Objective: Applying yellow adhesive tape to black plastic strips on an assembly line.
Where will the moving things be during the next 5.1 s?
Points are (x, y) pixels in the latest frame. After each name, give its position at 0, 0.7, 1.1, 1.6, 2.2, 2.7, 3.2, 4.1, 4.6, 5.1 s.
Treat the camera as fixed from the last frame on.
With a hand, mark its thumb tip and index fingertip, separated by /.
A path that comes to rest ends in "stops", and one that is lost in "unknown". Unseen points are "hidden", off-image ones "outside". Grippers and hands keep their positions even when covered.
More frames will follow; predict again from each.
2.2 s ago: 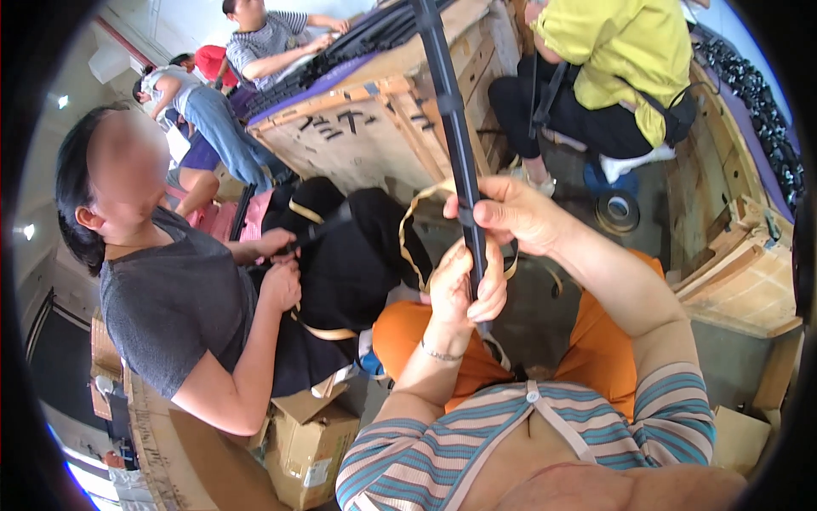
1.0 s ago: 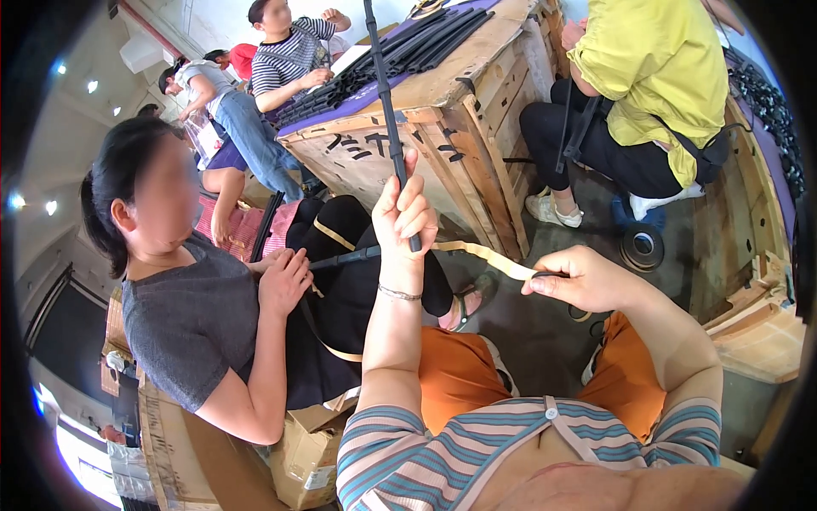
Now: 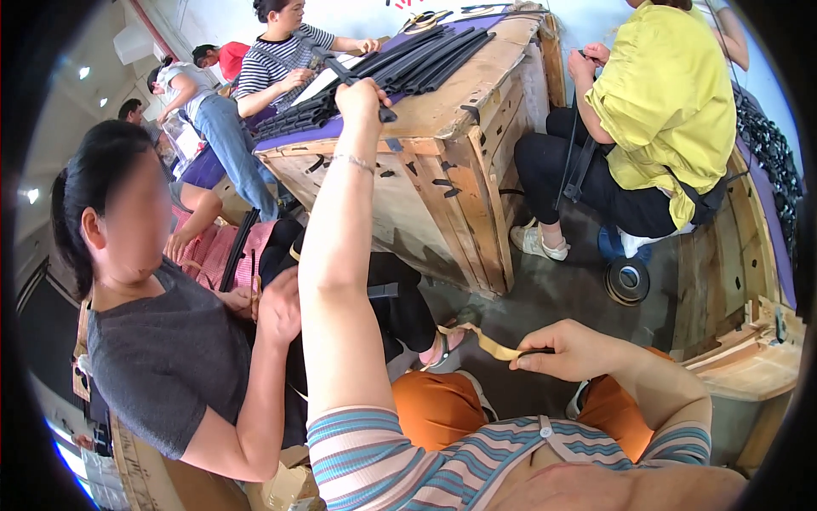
black plastic strip: hidden hidden hidden (412, 66) (465, 120) (466, 234) (513, 261) (543, 274) stops
black adhesive tape with yellow backing: (517, 354) (520, 343) (515, 349) (518, 354) (529, 330) (574, 281) (551, 295) (595, 254) stops
left hand: (372, 82)/(369, 82) (347, 78)/(343, 76) (401, 63)/(397, 58) (397, 67)/(402, 75) (471, 175)/(484, 182) (475, 228)/(482, 235) (535, 289)/(524, 282) (528, 292)/(538, 316) unknown
right hand: (520, 366)/(514, 363) (529, 356)/(520, 351) (527, 358)/(519, 353) (529, 363)/(519, 358) (532, 343)/(531, 346) (576, 279)/(573, 299) (559, 295)/(551, 310) (588, 235)/(586, 246) stops

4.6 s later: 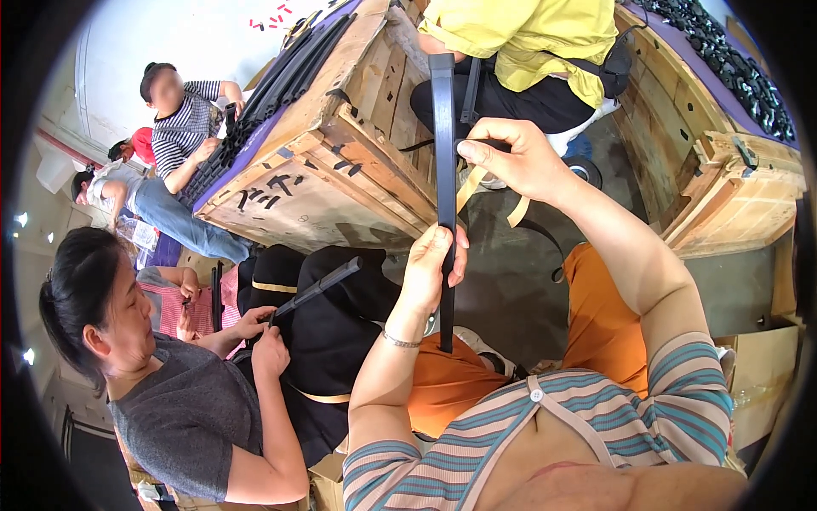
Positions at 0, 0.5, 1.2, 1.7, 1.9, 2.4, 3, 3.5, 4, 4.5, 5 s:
black plastic strip: (448, 201) (448, 200) (451, 200) (449, 201) (449, 199) (426, 202) (416, 203) (406, 203) (389, 206) (378, 211) (394, 212)
black adhesive tape with yellow backing: (480, 161) (481, 158) (477, 154) (476, 141) (471, 145) (465, 166) (464, 164) (475, 160) (474, 159) (478, 160) (482, 157)
right hand: (461, 150)/(472, 161) (461, 148)/(471, 159) (460, 147)/(463, 154) (453, 142)/(457, 145) (448, 151)/(451, 150) (445, 152)/(451, 161) (452, 159)/(460, 165) (463, 154)/(472, 159) (463, 159)/(472, 166) (466, 159)/(476, 162) (466, 151)/(478, 154)

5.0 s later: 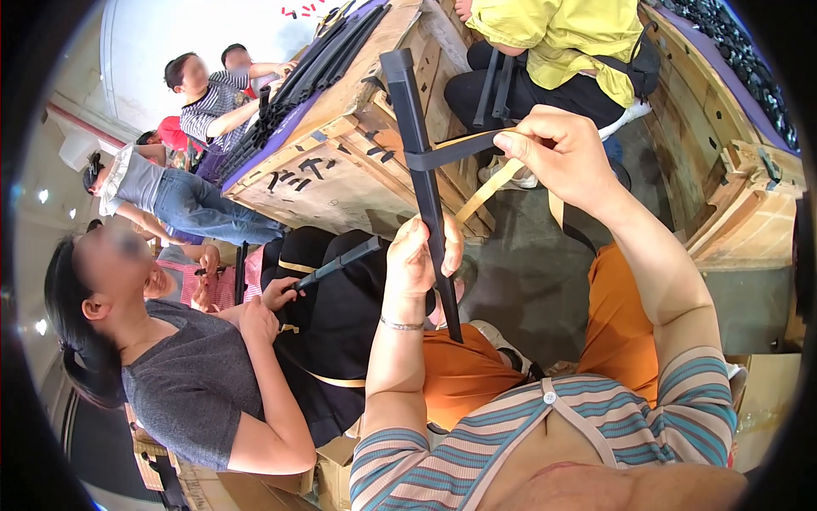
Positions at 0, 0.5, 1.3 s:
black plastic strip: (428, 197) (450, 192) (454, 204)
black adhesive tape with yellow backing: (516, 148) (487, 150) (482, 152)
left hand: (413, 218)/(452, 238) (436, 210)/(468, 227) (435, 216)/(466, 254)
right hand: (501, 141)/(512, 146) (477, 157)/(478, 144) (466, 135)/(446, 139)

